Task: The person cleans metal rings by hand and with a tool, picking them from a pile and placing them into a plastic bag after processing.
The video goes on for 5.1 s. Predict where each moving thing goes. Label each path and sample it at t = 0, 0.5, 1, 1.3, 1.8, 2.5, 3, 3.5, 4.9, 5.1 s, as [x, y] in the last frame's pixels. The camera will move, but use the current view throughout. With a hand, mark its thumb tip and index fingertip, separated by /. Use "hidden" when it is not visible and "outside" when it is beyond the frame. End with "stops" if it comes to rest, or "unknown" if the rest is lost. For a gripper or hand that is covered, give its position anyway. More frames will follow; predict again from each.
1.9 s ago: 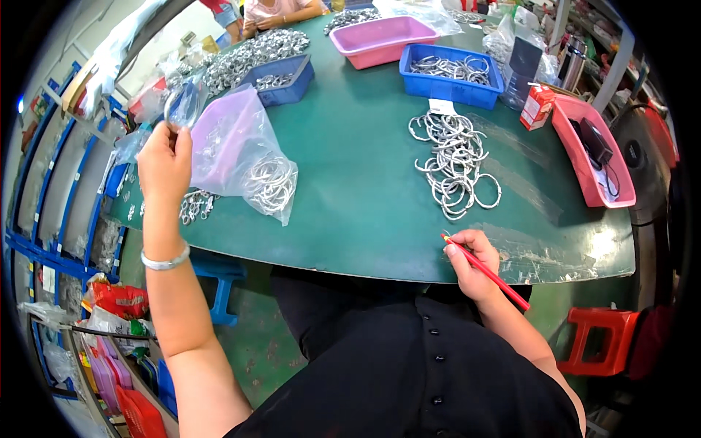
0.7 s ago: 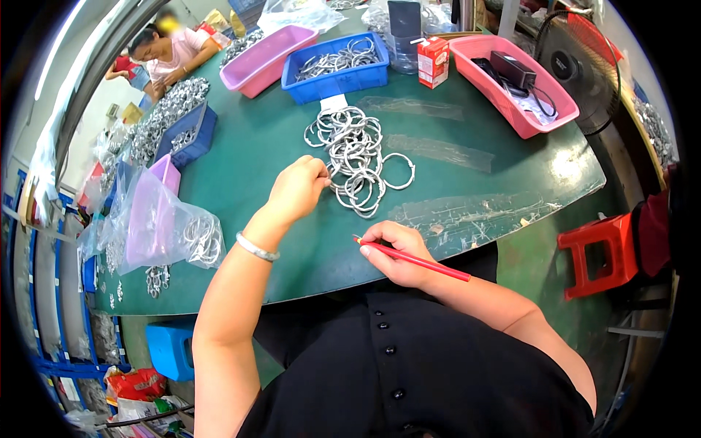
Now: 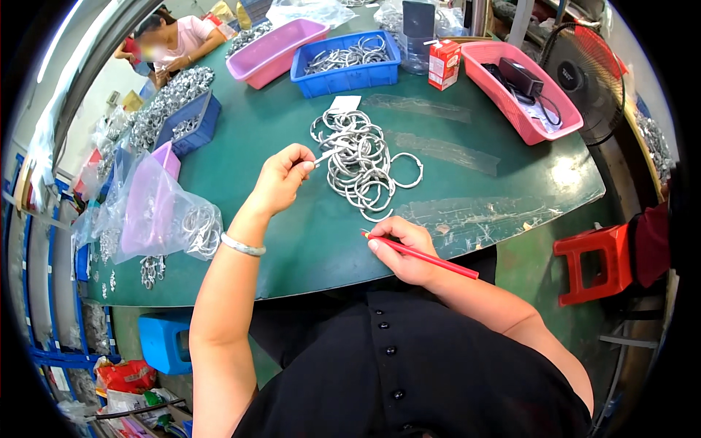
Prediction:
red pencil-like tool: [423, 255] [423, 254] [424, 254] [427, 252] [425, 254] [429, 241] [426, 237] [425, 235] [402, 294] [407, 289]
open silver metal ring: [328, 154] [326, 151] [351, 157] [346, 162] [336, 170] [345, 242] [345, 247] [347, 249] [326, 265] [325, 258]
left hand: [311, 164]/[312, 166] [317, 162]/[320, 161] [334, 165]/[337, 165] [325, 169]/[328, 170] [311, 176]/[314, 175] [324, 258]/[312, 226] [314, 256]/[323, 243] [316, 255]/[326, 247] [320, 267]/[337, 249] [323, 267]/[328, 243]
right hand: [372, 245]/[375, 238] [372, 242]/[376, 235] [373, 242]/[376, 235] [375, 241]/[378, 232] [379, 235]/[376, 225] [374, 231]/[367, 237] [374, 232]/[366, 239] [373, 231]/[365, 242] [344, 284]/[347, 268] [352, 270]/[351, 260]

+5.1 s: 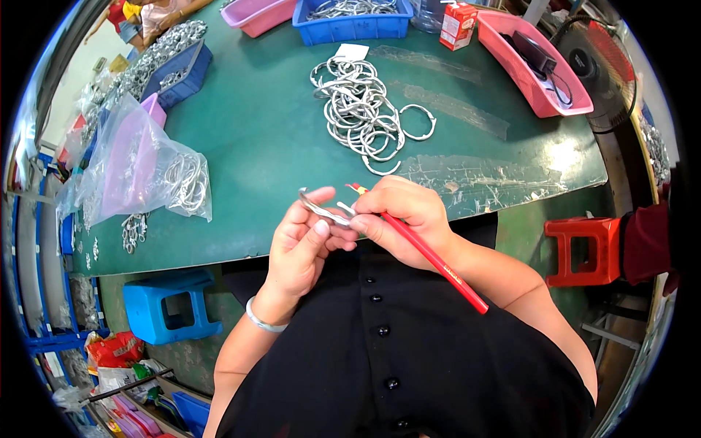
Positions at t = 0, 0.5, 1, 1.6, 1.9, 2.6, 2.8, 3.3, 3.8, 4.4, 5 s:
red pencil-like tool: [421, 246] [422, 229] [425, 223] [441, 223] [435, 210] [435, 220] [433, 219] [436, 211] [435, 220] stops
open silver metal ring: [328, 208] [344, 213] [356, 211] [324, 190] [333, 194] [332, 196] stops
left hand: [323, 219]/[330, 192] [332, 221]/[327, 208] [341, 228]/[335, 217] [317, 209]/[321, 207] [321, 208]/[327, 211] stops
right hand: [358, 223]/[359, 210] [367, 204]/[362, 194] [366, 204]/[360, 195] [381, 206]/[369, 181] [367, 222]/[367, 211] [360, 228]/[373, 224] [359, 226]/[369, 220] [365, 219]/[371, 216] [361, 227]/[370, 222] [362, 228]/[370, 224] [366, 220]/[373, 218]

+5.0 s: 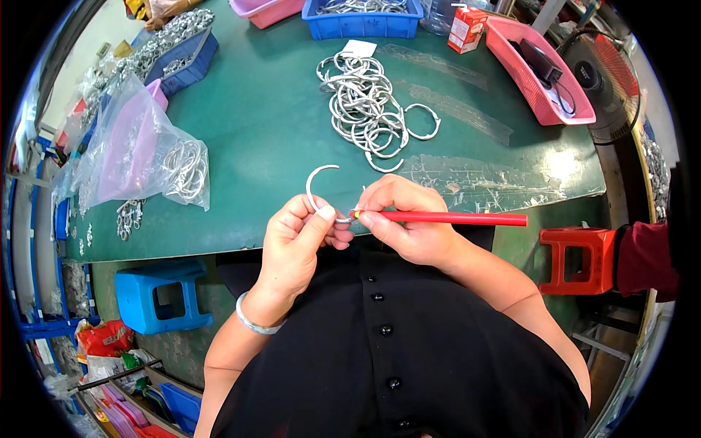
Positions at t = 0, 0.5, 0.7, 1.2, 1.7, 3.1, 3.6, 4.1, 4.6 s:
red pencil-like tool: [440, 217] [451, 197] [448, 192] [438, 188] [435, 189] [435, 189] [435, 190] [434, 186] [451, 169]
open silver metal ring: [334, 194] [328, 188] [299, 181] [79, 133] hidden hidden hidden hidden hidden
open silver metal ring: hidden hidden hidden hidden hidden [337, 78] [350, 88] [341, 92] [366, 146]
left hand: [325, 206]/[331, 211] [318, 205]/[323, 209] [290, 200]/[294, 200] [82, 154]/[80, 151] [141, 122]/[140, 114] [321, 84]/[321, 82] [324, 84]/[330, 85] [316, 100]/[323, 99] [339, 145]/[348, 134]
right hand: [368, 216]/[375, 214] [391, 197]/[388, 200] [396, 188]/[390, 194] [389, 186]/[386, 192] [382, 191]/[382, 194] [380, 193]/[377, 197] [380, 193]/[377, 197] [393, 186]/[380, 198] [409, 167]/[390, 167]

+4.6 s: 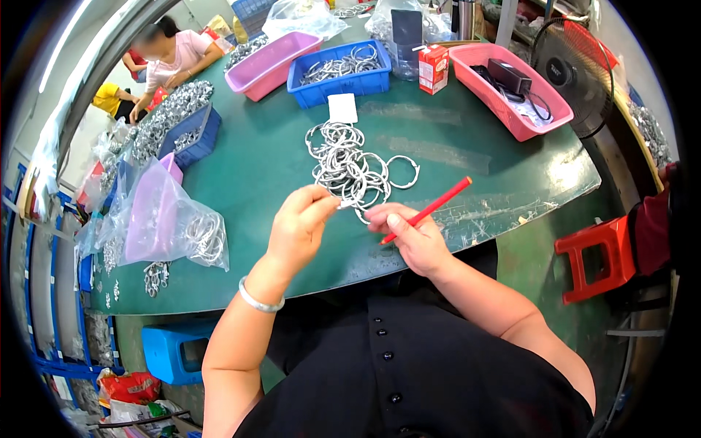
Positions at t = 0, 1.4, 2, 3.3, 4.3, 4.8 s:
red pencil-like tool: [428, 210] [343, 209] [328, 216] [386, 242] [382, 217] [362, 220]
open silver metal ring: [350, 205] [306, 256] [303, 269] [315, 262] [338, 256] [328, 259]
left hand: [328, 208]/[333, 198] [302, 276]/[282, 252] [292, 271]/[299, 249] [290, 277]/[285, 264] [326, 276]/[312, 252] [316, 273]/[293, 232]
right hand: [390, 217]/[374, 219] [321, 251]/[321, 255] [304, 266]/[304, 270] [345, 254]/[337, 248] [352, 249]/[342, 244] [343, 258]/[338, 257]

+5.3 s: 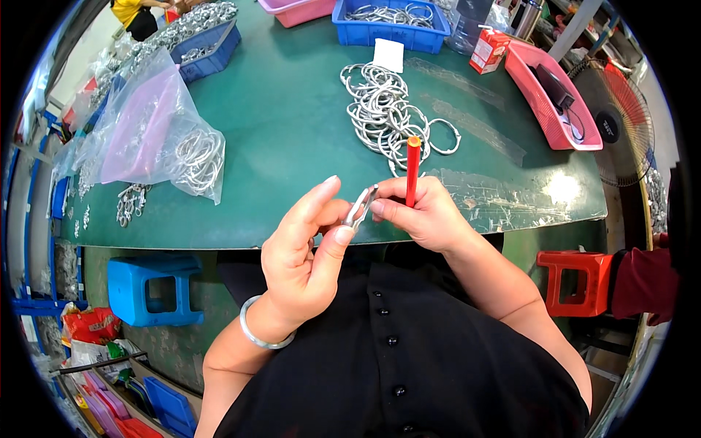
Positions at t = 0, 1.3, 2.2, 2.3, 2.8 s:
red pencil-like tool: [412, 172] [416, 195] [414, 145] [413, 145] [403, 157]
open silver metal ring: [360, 208] [339, 216] [336, 189] [335, 189] [328, 191]
left hand: [347, 230]/[330, 179] [317, 206]/[341, 207] [320, 209]/[331, 199] [319, 209]/[330, 199] [325, 212]/[331, 208]
right hand: [375, 207]/[366, 202] [354, 231]/[350, 228] [371, 182]/[371, 192] [371, 182]/[370, 193] [368, 190]/[362, 202]

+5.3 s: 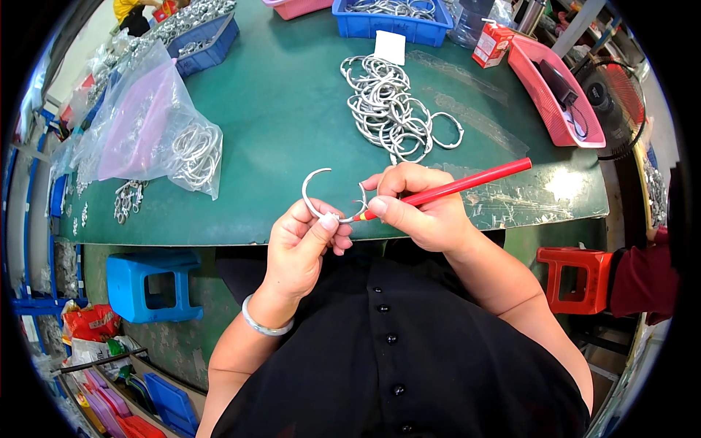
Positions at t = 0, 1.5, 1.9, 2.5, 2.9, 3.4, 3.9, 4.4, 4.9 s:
red pencil-like tool: [444, 191] [446, 189] [447, 192] [434, 195] [437, 190] [435, 185] [435, 200] [429, 228] [396, 260]
open silver metal ring: hidden [334, 194] [335, 194] [336, 189] [346, 195] [347, 196] [344, 192] [309, 230] [323, 217]
right hand: [375, 205]/[383, 205] [375, 201]/[382, 200] [373, 203]/[381, 202] [374, 186]/[368, 168] [377, 185]/[373, 170] [377, 182]/[373, 171] [376, 191]/[370, 174] [372, 216]/[365, 194] [353, 247]/[349, 218]

